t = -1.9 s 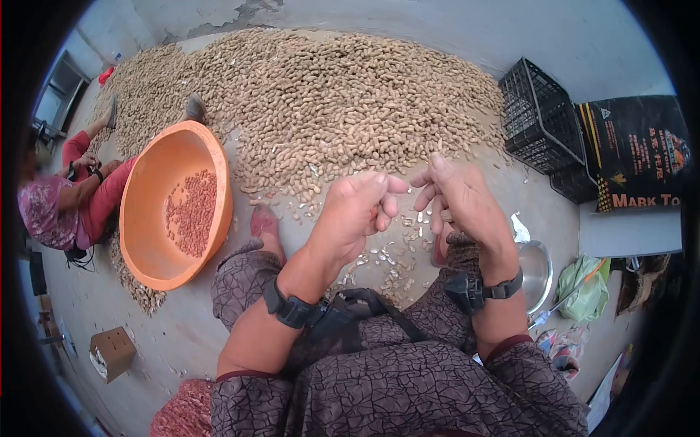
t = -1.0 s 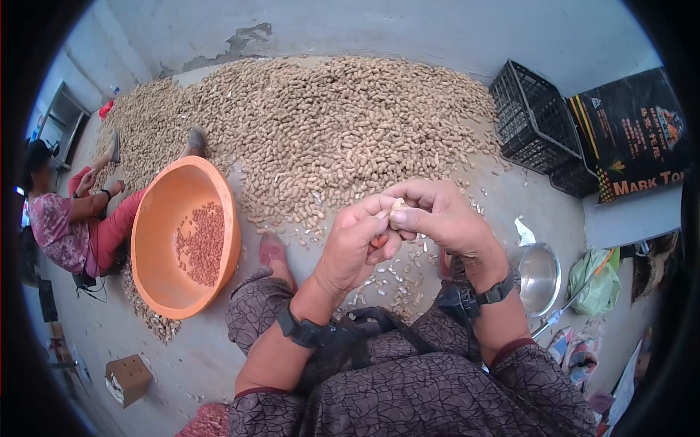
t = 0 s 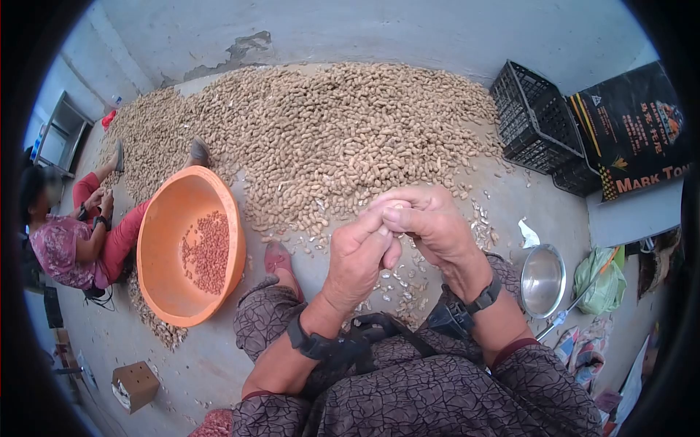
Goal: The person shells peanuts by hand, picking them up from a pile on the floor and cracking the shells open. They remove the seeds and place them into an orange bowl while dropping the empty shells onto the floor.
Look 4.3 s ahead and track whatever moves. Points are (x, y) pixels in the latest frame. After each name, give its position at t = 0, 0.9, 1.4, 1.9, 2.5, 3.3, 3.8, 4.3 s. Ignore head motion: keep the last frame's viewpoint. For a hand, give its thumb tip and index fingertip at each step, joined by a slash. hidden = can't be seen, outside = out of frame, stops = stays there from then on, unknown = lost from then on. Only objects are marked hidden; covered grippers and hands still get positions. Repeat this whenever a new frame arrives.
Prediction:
peanut in shell: (394, 210) (381, 202) (367, 199) (362, 203) (362, 192) (370, 217) (372, 233) hidden
left hand: (388, 229)/(403, 208) (382, 220)/(393, 203) (358, 195)/(378, 184) (365, 202)/(377, 191) (353, 192)/(369, 196) (364, 220)/(376, 215) (373, 242)/(391, 233) (304, 228)/(324, 215)
right hand: (388, 210)/(375, 208) (370, 209)/(359, 212) (379, 189)/(370, 192) (373, 193)/(371, 203) (372, 195)/(374, 204) (377, 218)/(372, 212) (380, 233)/(371, 225) (402, 261)/(400, 260)

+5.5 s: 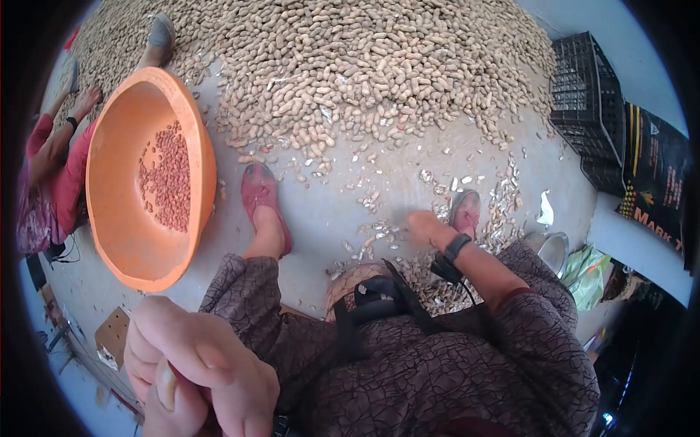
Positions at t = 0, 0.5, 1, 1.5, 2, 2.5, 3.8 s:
left hand: (161, 376)/(217, 354) (138, 394)/(173, 374) (164, 404)/(208, 393) (188, 380)/(233, 361) (165, 351)/(202, 325) (201, 360)/(236, 328) (444, 221)/(454, 212)
right hand: (405, 235)/(407, 232) (386, 239)/(383, 236) (421, 169)/(421, 168) (429, 157)/(440, 148) (396, 138)/(417, 123) (394, 139)/(401, 129) (471, 187)/(449, 174)

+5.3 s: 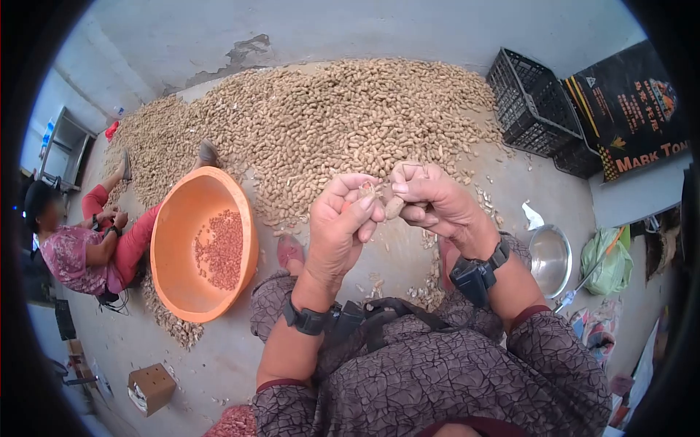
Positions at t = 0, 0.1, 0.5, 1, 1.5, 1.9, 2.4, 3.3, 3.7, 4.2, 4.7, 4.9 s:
peanut in shell: (369, 191) (371, 192) (373, 190) (385, 198) (384, 200) (404, 192) (391, 203) (394, 199) (389, 201) (391, 199) (403, 189) hidden
handful of unshelled peanuts: (402, 209) (405, 209) (403, 212) (423, 210) (414, 216) (424, 204) (431, 201) (428, 194) (418, 204) (427, 199) (434, 190) (449, 188)
handful of red peanut kernels: hidden hidden (352, 208) (359, 216) (368, 223) (374, 228) (382, 235) (387, 222) (383, 221) (380, 218) (376, 216) (362, 209)
left hand: (368, 197)/(372, 181) (372, 197)/(375, 181) (378, 198)/(375, 181) (387, 209)/(383, 188) (376, 190)/(388, 187) (368, 183)/(381, 183) (381, 201)/(400, 210) (390, 202)/(399, 196) (387, 197)/(396, 194) (386, 200)/(395, 196) (385, 192)/(397, 191) (367, 181)/(377, 191)
right hand: (399, 186)/(404, 191) (402, 184)/(406, 190) (388, 184)/(385, 200) (404, 182)/(399, 192) (391, 189)/(392, 201) (409, 180)/(405, 189) (400, 203)/(399, 196) (399, 194)/(395, 194) (394, 192)/(396, 190) (405, 195)/(395, 184) (409, 193)/(407, 186) (418, 198)/(417, 199)

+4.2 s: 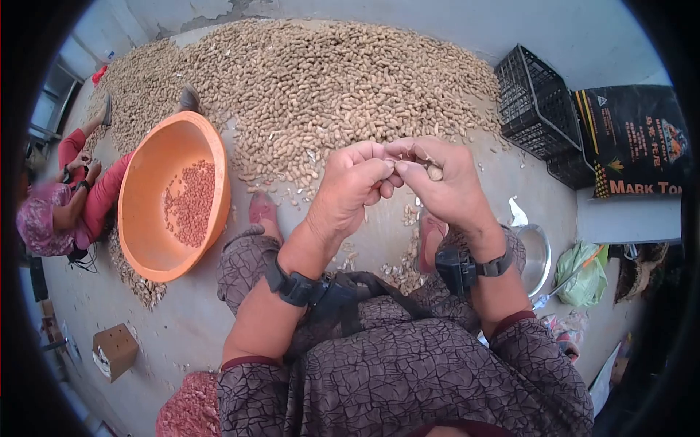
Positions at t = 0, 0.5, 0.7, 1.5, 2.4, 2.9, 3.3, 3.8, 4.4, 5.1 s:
peanut in shell: (393, 165) (410, 155) hidden hidden hidden hidden hidden hidden hidden hidden
peanut in shell: hidden hidden hidden hidden (405, 159) (408, 168) (407, 180) (399, 173) hidden hidden
handful of unshelled peanuts: (434, 172) (446, 163) (464, 164) (429, 195) (442, 169) hidden hidden hidden hidden (440, 192)
handful of red peanut kernels: (376, 185) (372, 181) (358, 171) hidden hidden hidden hidden hidden hidden (367, 190)
left hand: (387, 165)/(398, 162) (387, 156)/(401, 157) (369, 139)/(379, 153) (408, 186)/(419, 172) (391, 156)/(401, 153) (395, 163)/(405, 172) (399, 170)/(407, 185) (383, 154)/(398, 177) (397, 175)/(399, 200) (408, 190)/(411, 178)
right hand: (410, 163)/(400, 148) (418, 161)/(415, 153) (429, 168)/(425, 170) (408, 159)/(396, 181) (412, 172)/(407, 160) (408, 183)/(411, 163) (407, 186)/(423, 186) (408, 181)/(411, 178) (425, 218)/(433, 214) (429, 143)/(408, 159)

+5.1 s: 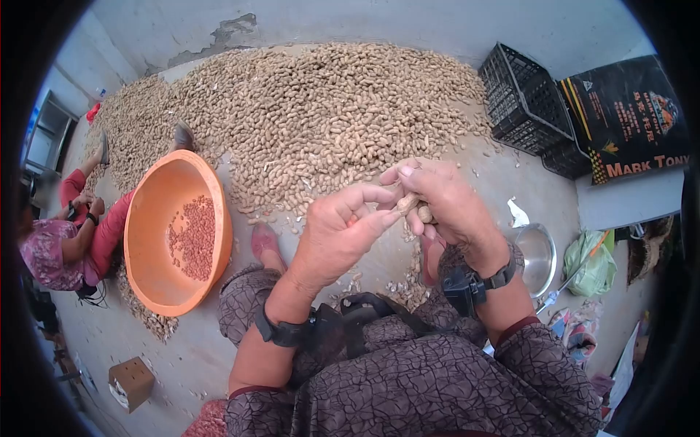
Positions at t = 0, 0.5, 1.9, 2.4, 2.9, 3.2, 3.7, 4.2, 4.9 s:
peanut in shell: (406, 204) (369, 194) (387, 196) (381, 212) (387, 222) (385, 217) (380, 191) (381, 187) (377, 195)
handful of red peanut kernels: (352, 221) (350, 230) hidden (349, 204) (348, 204) (337, 206) (341, 202) hidden hidden
left hand: (391, 216)/(394, 203) (361, 193)/(376, 190) (378, 198)/(392, 202) (377, 201)/(374, 205) (376, 203)/(376, 211) (368, 196)/(373, 206) (368, 187)/(372, 198) (367, 174)/(379, 189) (376, 196)/(383, 197)
right hand: (407, 167)/(390, 185) (421, 168)/(417, 177) (390, 189)/(409, 192) (383, 207)/(393, 209) (387, 214)/(394, 214) (390, 202)/(388, 210) (383, 194)/(390, 205) (384, 194)/(386, 198) (385, 202)/(389, 209)

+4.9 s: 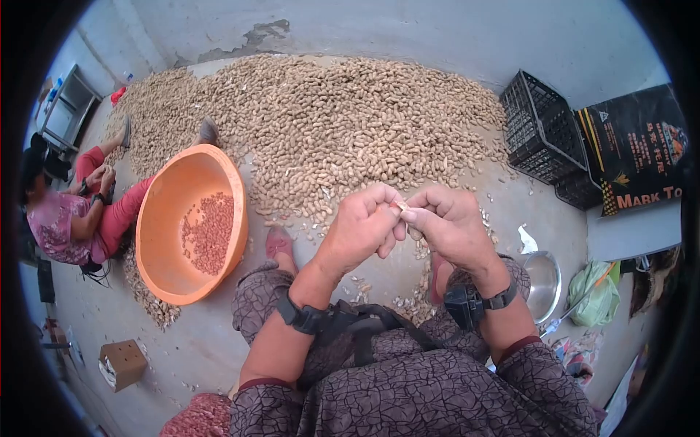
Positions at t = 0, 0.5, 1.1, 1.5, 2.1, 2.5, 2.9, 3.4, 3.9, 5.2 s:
peanut in shell: (400, 208) (416, 199) (421, 197) (395, 217) (406, 203) (407, 212) (417, 225) (406, 210) (425, 206) (422, 217)
left hand: (399, 208)/(405, 210) (394, 200)/(408, 209) (394, 211)/(408, 211) (383, 204)/(399, 204) (397, 204)/(407, 213) (407, 227)/(408, 236) (413, 235)/(420, 240) (400, 220)/(417, 206) (414, 225)/(422, 196) (409, 220)/(420, 235)
right hand: (408, 214)/(411, 221) (425, 187)/(419, 186) (430, 188)/(424, 187) (402, 209)/(401, 211) (416, 193)/(412, 193) (414, 214)/(412, 209) (423, 205)/(424, 217) (436, 207)/(432, 205) (423, 218)/(428, 212) (413, 229)/(425, 225)

